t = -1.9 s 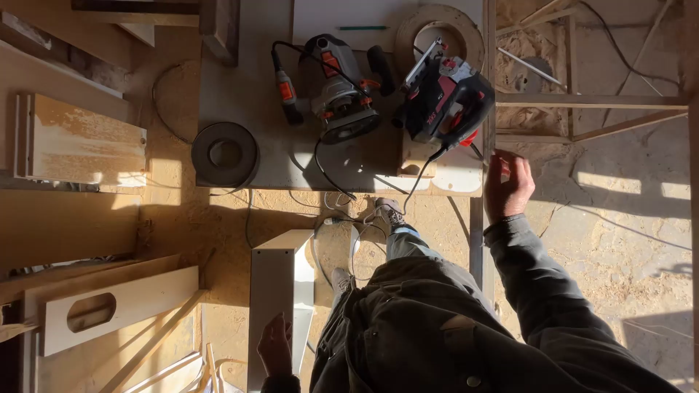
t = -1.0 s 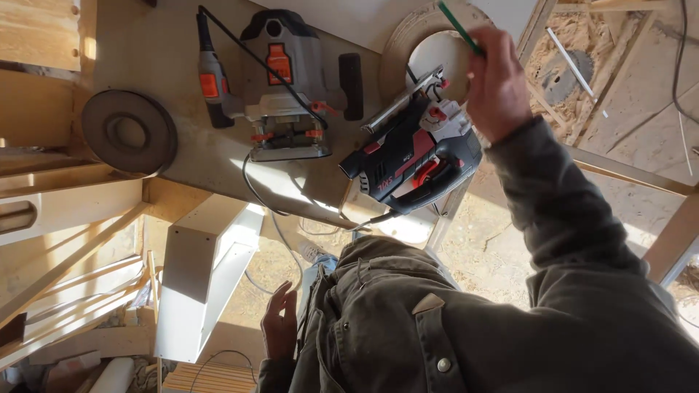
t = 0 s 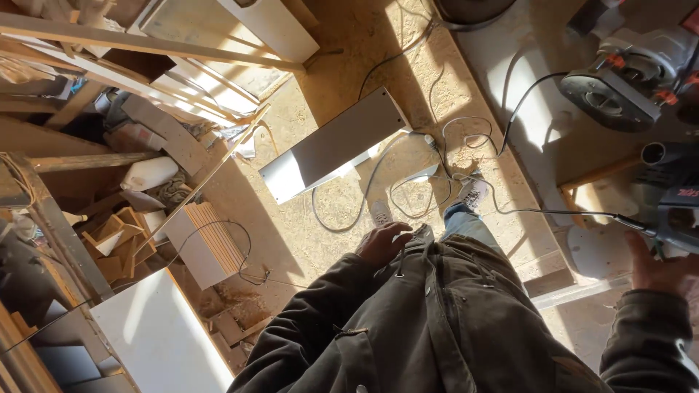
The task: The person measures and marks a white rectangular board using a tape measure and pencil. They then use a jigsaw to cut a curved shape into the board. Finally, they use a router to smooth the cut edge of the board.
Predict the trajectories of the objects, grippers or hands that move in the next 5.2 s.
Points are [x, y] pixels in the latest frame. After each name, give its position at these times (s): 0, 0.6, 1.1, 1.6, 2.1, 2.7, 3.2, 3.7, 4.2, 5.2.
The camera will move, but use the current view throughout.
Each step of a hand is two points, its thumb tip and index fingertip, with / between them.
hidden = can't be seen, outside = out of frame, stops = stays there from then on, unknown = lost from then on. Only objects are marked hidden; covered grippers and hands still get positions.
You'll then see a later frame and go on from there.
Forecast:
green pencil: [653, 264] [626, 268] [533, 217] [447, 170] [405, 107] [402, 115] [405, 118] [403, 117] [403, 118] [401, 112]
red tape measure: hidden [645, 248] [443, 270] [334, 216] [320, 158] [315, 159] stops
left hand: [409, 235]/[409, 228] [357, 247]/[359, 240] [439, 262]/[446, 265] [336, 209]/[338, 205] [323, 147]/[322, 152] [312, 147]/[316, 149] stops
right hand: [629, 243]/[666, 234] [626, 270]/[624, 271] [448, 292]/[448, 290] [436, 175]/[429, 189] [400, 127]/[399, 121] stops

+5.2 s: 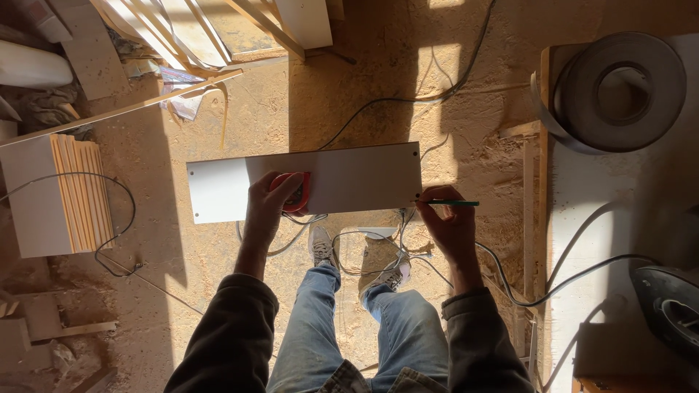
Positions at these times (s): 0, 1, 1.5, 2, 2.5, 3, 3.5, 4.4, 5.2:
green pencil: [450, 202] [396, 300] [349, 328] [384, 300] [370, 312] [371, 319] [369, 315] [452, 267] [445, 227]
red tape measure: [291, 193] [357, 320] [334, 322] [360, 321] [331, 309] [325, 340] [334, 332] [312, 327] [298, 259]
left hand: [295, 177]/[299, 180] [369, 296]/[371, 300] [324, 289]/[333, 307] [333, 328]/[337, 296] [344, 327]/[344, 281] [330, 303]/[339, 317] [353, 332]/[337, 326] [344, 303]/[341, 302] [315, 232]/[314, 228]
right hand: [418, 207]/[422, 201] [376, 297]/[370, 288] [326, 327]/[333, 306] [370, 300]/[359, 305] [347, 309]/[344, 302] [346, 325]/[341, 317] [345, 328]/[345, 327] [419, 272]/[419, 267] [417, 215]/[422, 207]

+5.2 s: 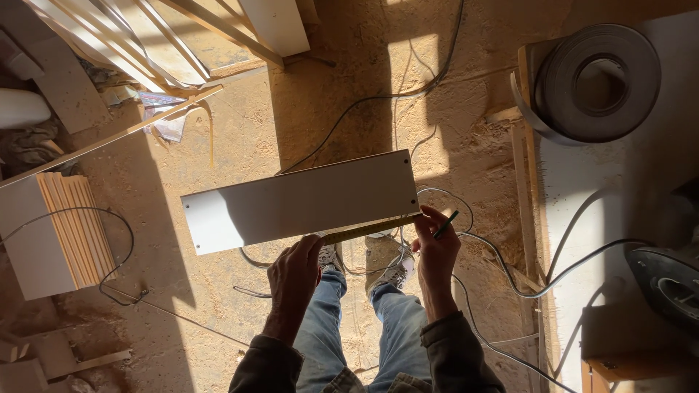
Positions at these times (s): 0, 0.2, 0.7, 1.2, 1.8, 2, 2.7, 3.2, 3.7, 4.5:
green pencil: [444, 225] [443, 224] [443, 223] [441, 230] [440, 227] [440, 226] [442, 223] [444, 225] [435, 226] [339, 220]
red tape measure: [306, 273] [306, 271] [312, 273] [304, 275] [301, 276] [299, 276] [290, 272] [292, 274] [294, 274] [287, 274]
left hand: [320, 244]/[318, 240] [318, 242]/[315, 237] [319, 247]/[322, 224] [308, 245]/[310, 229] [308, 243]/[309, 231] [308, 242]/[307, 231] [292, 236]/[292, 234] [298, 242]/[296, 238] [295, 240]/[293, 234] [288, 237]/[290, 236]
right hand: [416, 216]/[420, 207] [414, 213]/[417, 207] [414, 213]/[417, 207] [407, 224]/[421, 213] [405, 219]/[421, 206] [405, 217]/[420, 205] [403, 217]/[420, 204] [409, 217]/[425, 206] [404, 219]/[422, 203] [314, 230]/[312, 225]

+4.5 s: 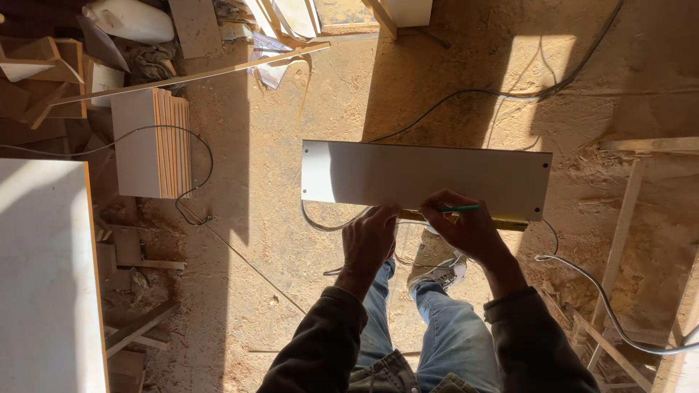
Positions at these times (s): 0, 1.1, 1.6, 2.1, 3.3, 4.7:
green pencil: [457, 209] [447, 207] [447, 208] [544, 254] outside outside
red tape measure: [384, 246] [386, 245] [385, 244] [385, 246] [587, 349] outside
left hand: [396, 210]/[397, 210] [395, 212]/[396, 212] [395, 209]/[396, 211] [394, 211]/[395, 213] [690, 337]/[656, 265] outside
right hand: [427, 212]/[425, 206] [419, 208]/[421, 201] [418, 208]/[420, 201] [513, 221]/[504, 225] outside outside

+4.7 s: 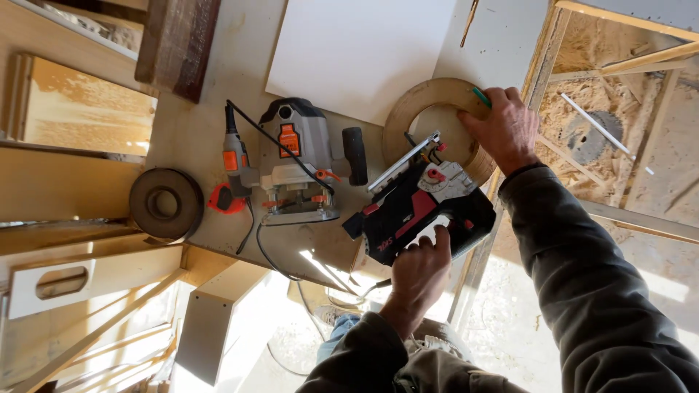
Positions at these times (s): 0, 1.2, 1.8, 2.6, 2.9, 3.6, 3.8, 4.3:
green pencil: [482, 98] [487, 166] [347, 272] outside outside outside outside [247, 380]
wooden ring template: [440, 133] [410, 214] [306, 309] outside outside outside outside outside
black and red jigsaw: [421, 207] [430, 184] [417, 193] [417, 193] hidden hidden hidden hidden
left hand: [441, 254]/[434, 230] [428, 259]/[431, 250] [383, 309]/[389, 289] outside outside outside outside outside
right hand: [460, 117]/[486, 95] [446, 171]/[477, 151] [316, 272]/[323, 248] outside outside outside outside/[240, 376] [260, 376]/[235, 353]

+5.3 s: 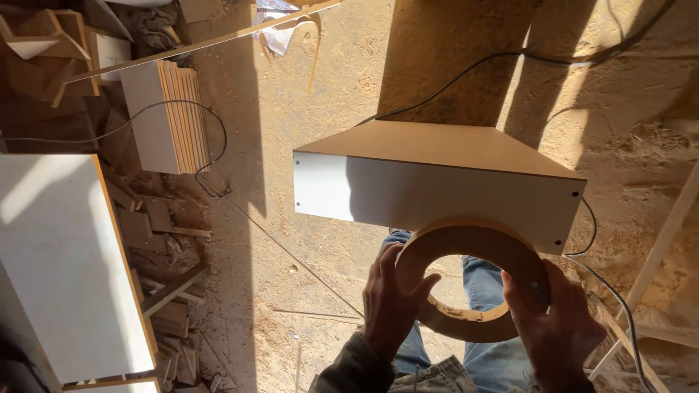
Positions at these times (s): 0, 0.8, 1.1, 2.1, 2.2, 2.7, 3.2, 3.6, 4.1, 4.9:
green pencil: [540, 293] [549, 286] [552, 290] [568, 289] [574, 289] [593, 290] [628, 299] [605, 286] [607, 288] [606, 261]
wooden ring template: [470, 281] [472, 275] [470, 276] [471, 275] [473, 275] [475, 275] [477, 275] [475, 274] [476, 275] [489, 269]
left hand: [437, 279]/[401, 245] [422, 247]/[422, 239] [418, 246]/[419, 240] [413, 242]/[417, 235] [414, 241]/[418, 236] [417, 241]/[421, 235] stops
right hand: [502, 275]/[531, 260] [508, 272]/[540, 260] [510, 275]/[550, 259] [541, 278]/[538, 260] [546, 277]/[542, 260] [570, 276]/[566, 261] [618, 277]/[607, 271] [581, 270]/[583, 264] [581, 270]/[585, 265] [557, 256]/[590, 239]

